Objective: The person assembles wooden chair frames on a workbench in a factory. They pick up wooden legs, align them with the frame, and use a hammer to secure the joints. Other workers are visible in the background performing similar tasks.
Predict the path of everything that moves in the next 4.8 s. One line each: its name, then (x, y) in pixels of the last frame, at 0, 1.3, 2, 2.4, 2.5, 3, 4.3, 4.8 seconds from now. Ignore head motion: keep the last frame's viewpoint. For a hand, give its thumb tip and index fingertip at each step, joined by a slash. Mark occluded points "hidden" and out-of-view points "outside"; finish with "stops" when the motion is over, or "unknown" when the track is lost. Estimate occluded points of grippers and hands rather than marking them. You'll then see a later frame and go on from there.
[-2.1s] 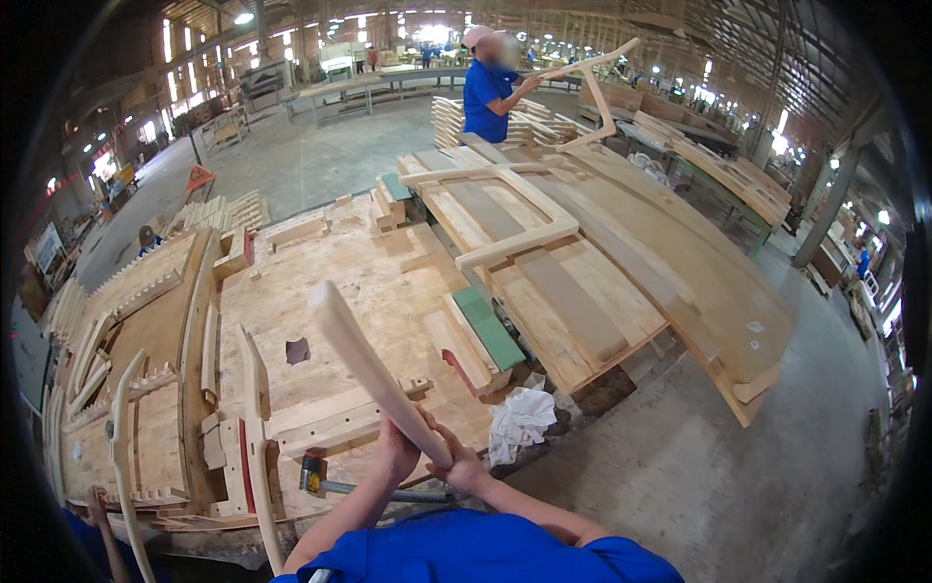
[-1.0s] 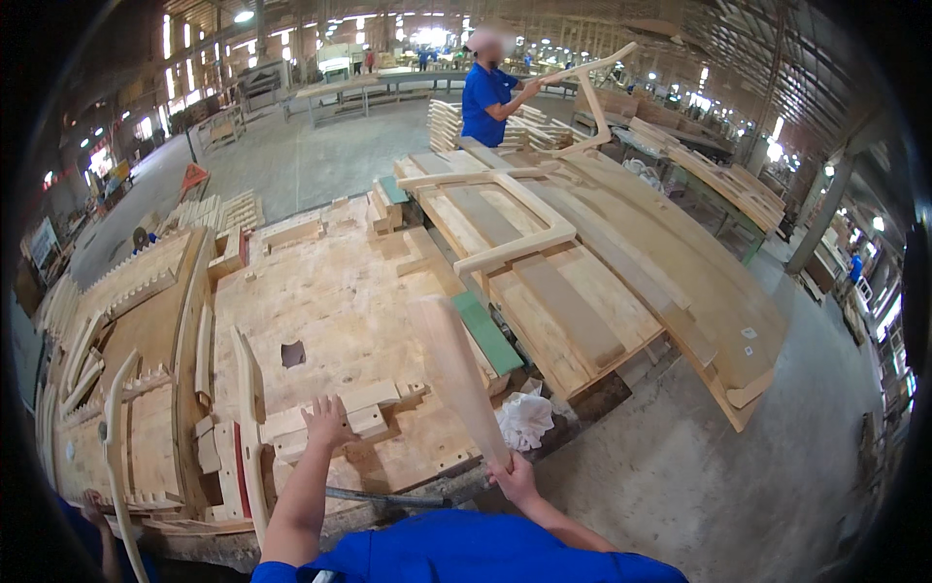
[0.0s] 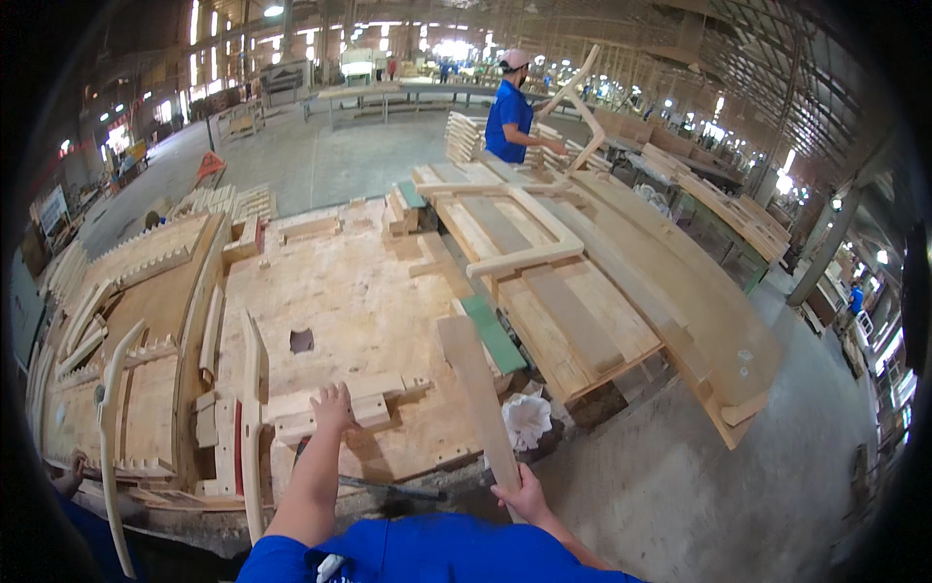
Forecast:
light wooden chair leg: (482, 405) (618, 240) (555, 378) (503, 405) (493, 411) stops
left hand: (359, 434)/(339, 382) (434, 405)/(417, 349) (362, 435)/(343, 381) (350, 435)/(337, 381) stops
right hand: (493, 487)/(502, 470) (548, 297)/(559, 294) (524, 437)/(533, 429) (502, 475)/(515, 463) (500, 481)/(512, 469) stops

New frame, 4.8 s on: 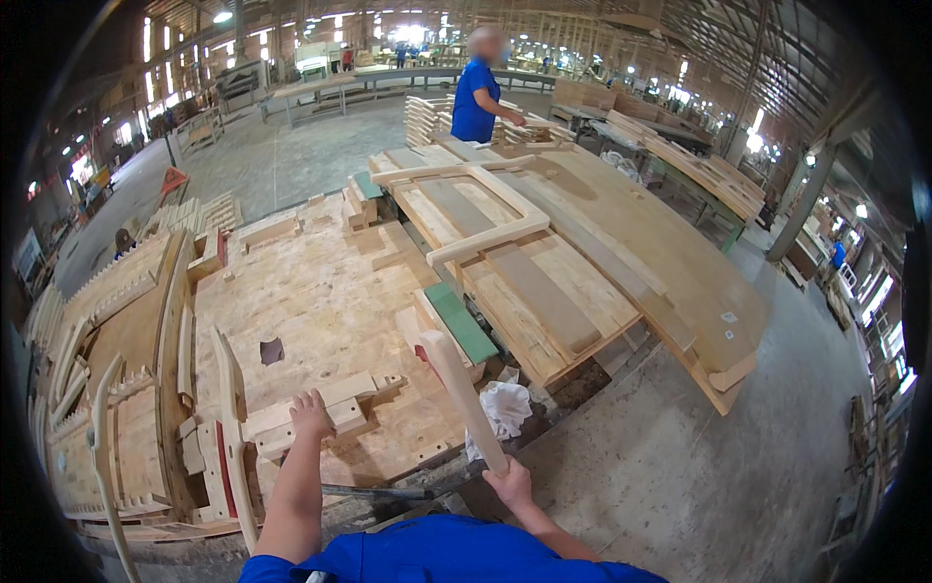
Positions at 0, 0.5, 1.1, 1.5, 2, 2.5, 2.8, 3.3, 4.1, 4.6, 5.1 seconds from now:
light wooden chair leg: (467, 402) (463, 423) (445, 427) (442, 434) (438, 434) (439, 433) (436, 413) (346, 353) (329, 327) (333, 308) (468, 384)
left hand: (334, 439)/(312, 387) (332, 435)/(314, 387) (332, 438)/(314, 386) (332, 438)/(314, 387) (338, 437)/(314, 391) (344, 434)/(325, 383) (366, 428)/(343, 391) (324, 359)/(370, 362) (334, 357)/(316, 332) (373, 373)/(347, 331) (335, 436)/(308, 383)
right hand: (484, 472)/(497, 461) (477, 474)/(486, 461) (456, 466)/(466, 429) (451, 470)/(459, 433) (447, 476)/(454, 436) (467, 485)/(465, 480) (467, 480)/(475, 466) (360, 392)/(379, 333) (353, 371)/(340, 373) (369, 381)/(362, 368) (475, 450)/(482, 432)

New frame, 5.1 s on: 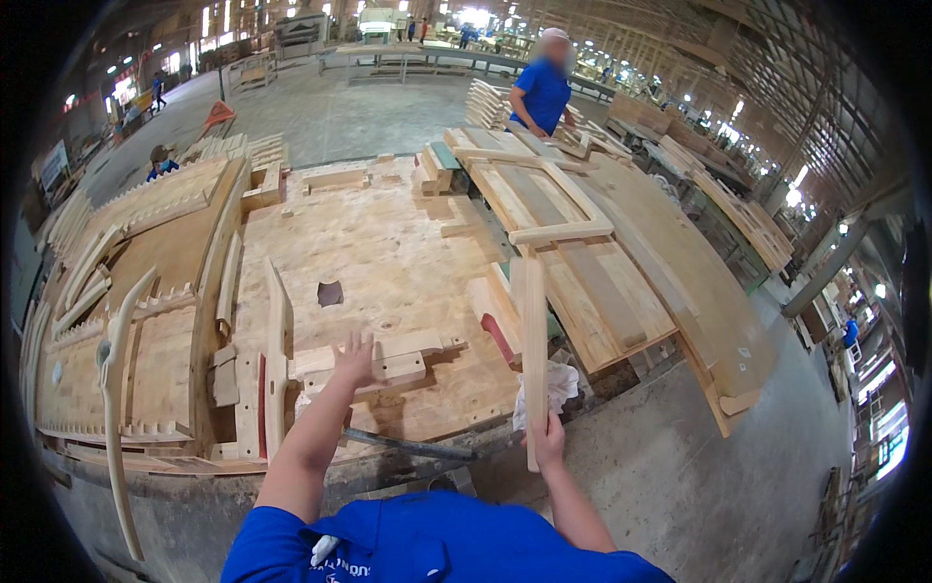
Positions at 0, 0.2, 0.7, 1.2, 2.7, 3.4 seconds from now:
light wooden chair leg: (534, 359) (518, 390) (498, 400) stops
right hand: (529, 421)/(537, 405) (522, 452)/(535, 423) (502, 449)/(517, 421) (504, 455)/(518, 423) (516, 473)/(527, 460) (511, 477)/(524, 459)

